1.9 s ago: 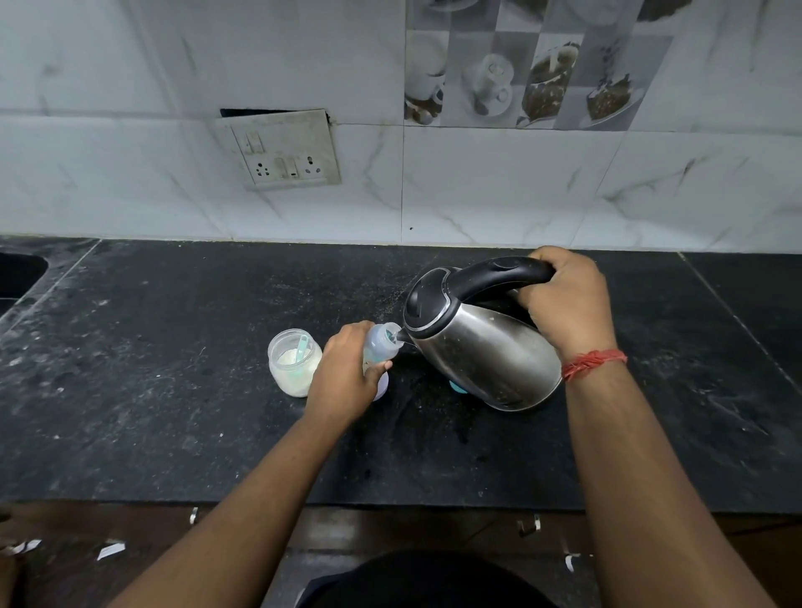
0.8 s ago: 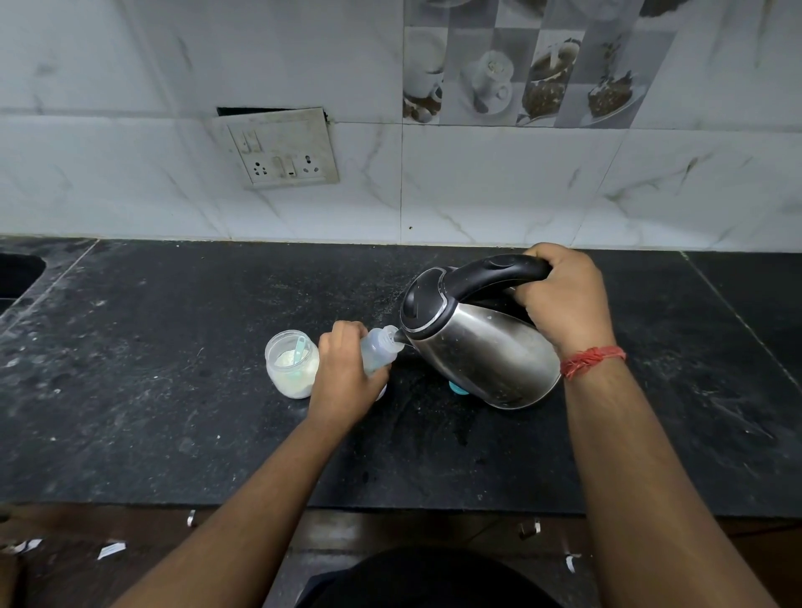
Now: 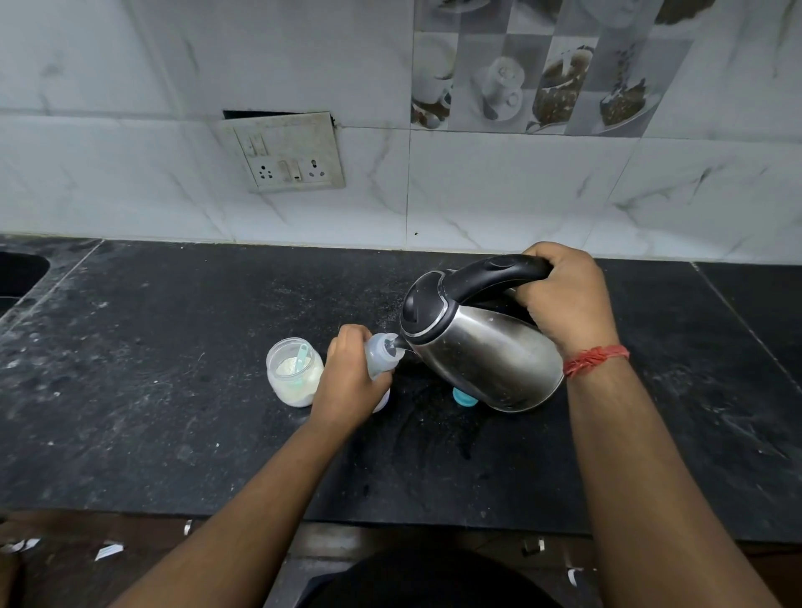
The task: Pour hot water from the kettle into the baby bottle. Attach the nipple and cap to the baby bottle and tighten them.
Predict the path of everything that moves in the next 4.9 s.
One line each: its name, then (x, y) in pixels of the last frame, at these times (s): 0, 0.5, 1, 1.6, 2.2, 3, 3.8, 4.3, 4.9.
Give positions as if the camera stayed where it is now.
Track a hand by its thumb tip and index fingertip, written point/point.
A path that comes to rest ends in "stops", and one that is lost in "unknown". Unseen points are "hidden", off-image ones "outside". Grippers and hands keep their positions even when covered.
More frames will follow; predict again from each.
steel electric kettle: (482, 346) (479, 331) (471, 321) (466, 316) (466, 308) (446, 290) (407, 278) (415, 279) (415, 279)
clear baby bottle: (377, 357) (377, 352) (373, 346) (373, 345) (373, 342) (371, 330) (359, 352) (376, 355) (398, 375)
left hand: (386, 367)/(372, 348) (390, 359)/(365, 344) (385, 353)/(369, 332) (390, 347)/(363, 337) (390, 348)/(366, 330) (392, 335)/(365, 314) (379, 357)/(353, 333) (397, 361)/(371, 335) (420, 384)/(399, 355)
right hand: (523, 295)/(514, 278) (517, 285)/(508, 270) (510, 276)/(499, 260) (507, 274)/(494, 259) (507, 268)/(496, 253) (505, 280)/(506, 264) (451, 284)/(451, 254) (484, 316)/(494, 288) (468, 398)/(471, 355)

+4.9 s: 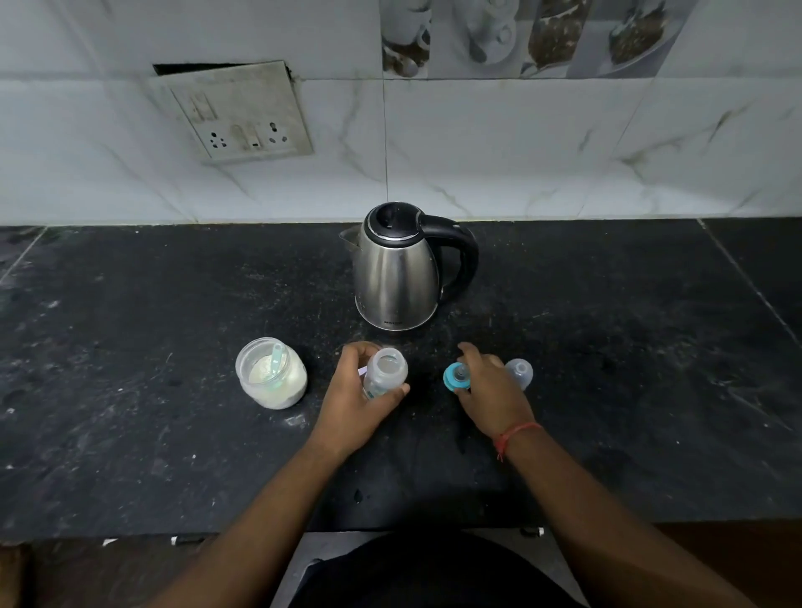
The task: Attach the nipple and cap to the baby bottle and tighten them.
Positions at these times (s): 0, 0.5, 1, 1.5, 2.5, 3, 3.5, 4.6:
clear baby bottle: (382, 377) (379, 371) (372, 367) (370, 367) (385, 363) (389, 366) (392, 362) (430, 374)
bottle nipple with blue ring: (457, 376) (414, 326) (384, 345) (380, 344) (398, 338) (402, 341) (404, 338) (426, 331)
left hand: (408, 386)/(383, 355) (401, 381)/(376, 348) (396, 372)/(375, 339) (396, 371)/(373, 338) (412, 372)/(387, 333) (414, 376)/(392, 334) (411, 372)/(392, 334) (423, 379)/(432, 350)
right hand: (462, 389)/(463, 342) (413, 348)/(428, 289) (386, 368)/(387, 303) (380, 367)/(381, 302) (391, 360)/(400, 296) (392, 365)/(401, 306) (387, 362)/(398, 306) (405, 362)/(393, 349)

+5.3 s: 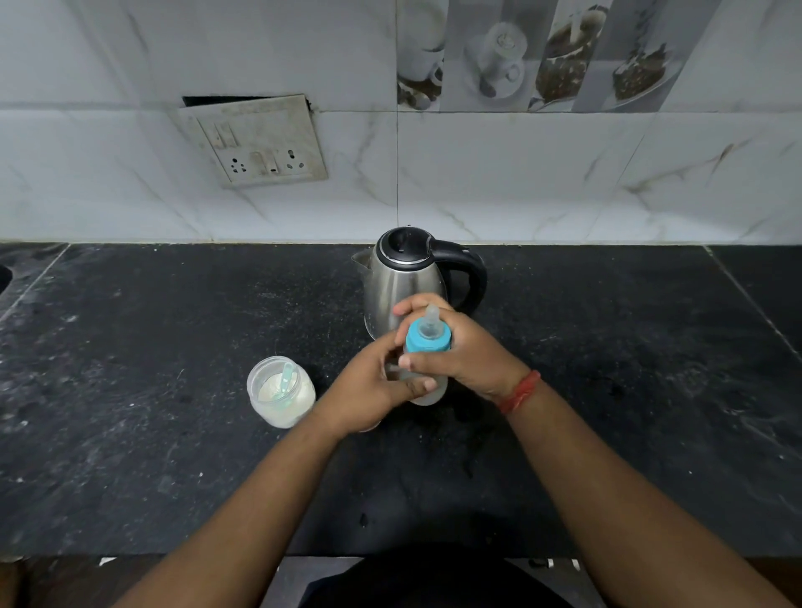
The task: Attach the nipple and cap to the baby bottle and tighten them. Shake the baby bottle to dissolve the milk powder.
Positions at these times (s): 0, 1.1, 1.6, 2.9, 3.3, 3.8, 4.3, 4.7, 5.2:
clear baby bottle: (427, 375) (406, 389) (406, 396) (450, 411) (450, 433) (441, 438) (484, 418) (454, 440) (493, 407)
bottle nipple with blue ring: (429, 335) (418, 364) (421, 372) (473, 377) (474, 399) (465, 404) (525, 406) (491, 413) (538, 402)
clear dome bottle cap: hidden (522, 395) (469, 340) (482, 362) (483, 383) (475, 388) (545, 402) (506, 402) (557, 402)
left hand: (438, 378)/(430, 330) (428, 399)/(406, 370) (429, 406)/(408, 374) (455, 444)/(431, 393) (397, 495)/(368, 444) (391, 499)/(370, 452) stops
right hand: (400, 360)/(399, 342) (511, 398)/(529, 375) (465, 344)/(474, 320) (448, 392)/(482, 338) (449, 411)/(484, 358) (437, 418)/(473, 365) (490, 405)/(529, 378) (462, 417)/(496, 382) (502, 396)/(531, 378)

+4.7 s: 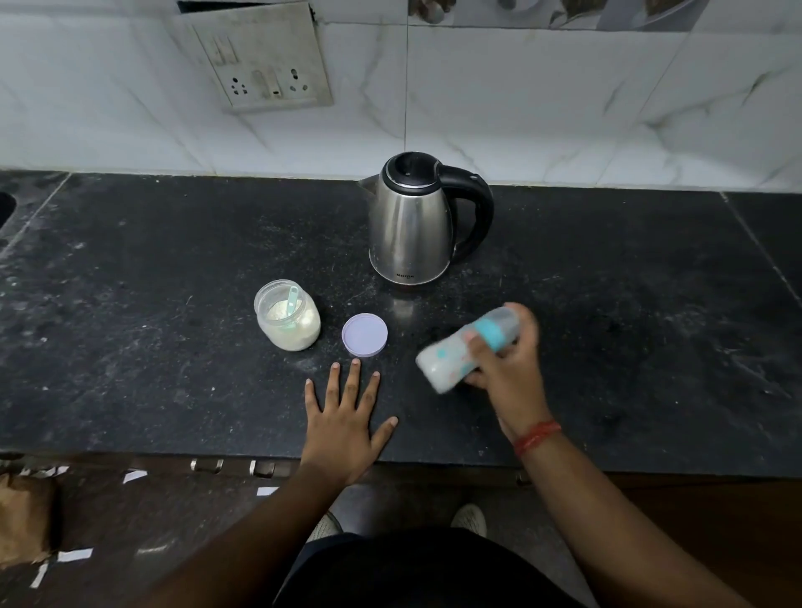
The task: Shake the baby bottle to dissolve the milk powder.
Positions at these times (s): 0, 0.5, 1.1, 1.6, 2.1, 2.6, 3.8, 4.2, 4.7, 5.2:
clear baby bottle: (454, 357) (493, 329) (466, 357) (480, 339) (494, 334) (498, 330) (482, 353) (503, 343) (505, 329) (487, 350)
bottle nipple with blue ring: (490, 333) (536, 325) (497, 331) (520, 328) (537, 331) (544, 326) (521, 337) (547, 339) (550, 324) (526, 335)
clear dome bottle cap: (505, 321) (555, 324) (513, 318) (540, 323) (555, 331) (563, 326) (538, 331) (565, 338) (569, 322) (544, 328)
right hand: (462, 336)/(497, 306) (502, 317)/(531, 303) (482, 328)/(514, 301) (489, 325)/(523, 306) (506, 323)/(536, 311) (520, 318)/(546, 308) (505, 331)/(532, 313) (516, 332)/(546, 317) (522, 319)/(548, 303) (503, 332)/(536, 307)

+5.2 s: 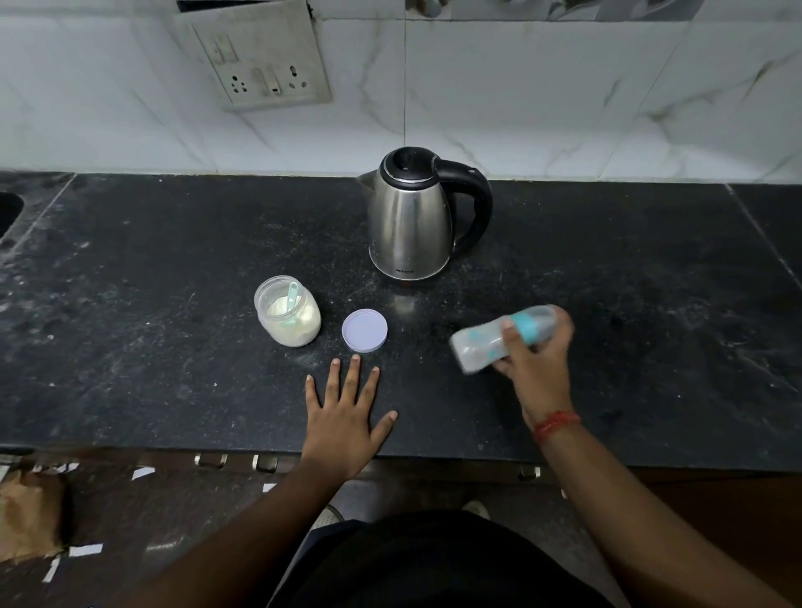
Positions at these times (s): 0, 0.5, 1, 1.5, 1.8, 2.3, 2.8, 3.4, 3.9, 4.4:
clear baby bottle: (486, 343) (474, 350) (465, 366) (465, 368) (490, 337) (493, 337) (495, 333) (459, 362) (479, 348) (477, 335)
bottle nipple with blue ring: (525, 328) (504, 325) (488, 334) (489, 337) (533, 326) (534, 331) (535, 326) (484, 333) (510, 323) (515, 314)
clear dome bottle cap: (543, 321) (521, 314) (500, 319) (502, 323) (551, 323) (552, 330) (552, 324) (498, 317) (526, 311) (533, 307)
right hand: (502, 325)/(535, 301) (494, 322)/(524, 296) (480, 332)/(505, 301) (481, 336)/(507, 304) (510, 323)/(539, 305) (506, 327)/(532, 310) (509, 322)/(537, 307) (473, 330)/(499, 299) (499, 319)/(522, 297) (498, 314)/(523, 295)

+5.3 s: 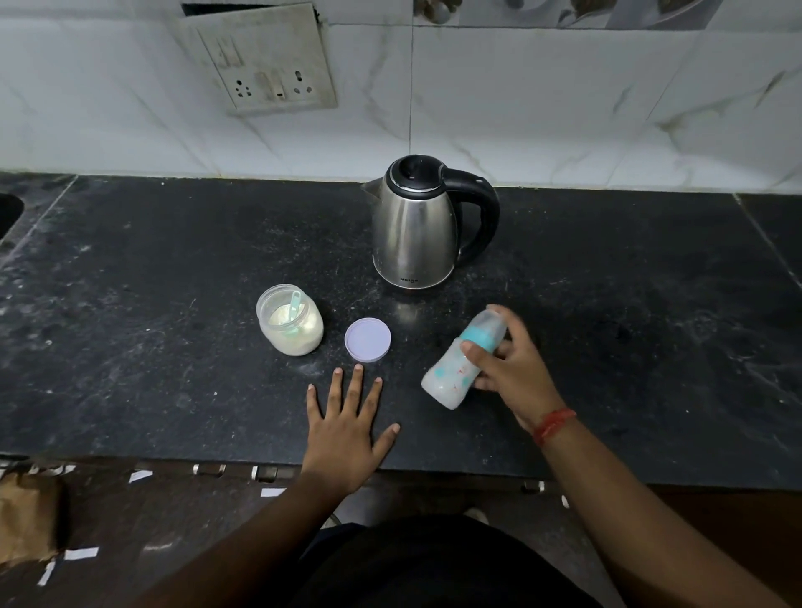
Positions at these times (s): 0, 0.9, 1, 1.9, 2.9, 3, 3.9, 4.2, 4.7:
clear baby bottle: (455, 372) (472, 352) (464, 369) (475, 361) (453, 378) (482, 339) (471, 349) (484, 331) (475, 349)
bottle nipple with blue ring: (477, 341) (507, 336) (491, 340) (503, 332) (472, 342) (520, 326) (502, 325) (522, 319) (508, 329)
clear dome bottle cap: (489, 325) (525, 329) (505, 327) (516, 319) (481, 326) (539, 321) (517, 312) (541, 314) (526, 321)
right hand: (470, 337)/(492, 306) (492, 332)/(514, 315) (481, 339)/(502, 315) (494, 328)/(516, 302) (464, 344)/(489, 307) (494, 325)/(526, 305) (483, 327)/(506, 302) (498, 316)/(526, 298) (490, 329)/(511, 308)

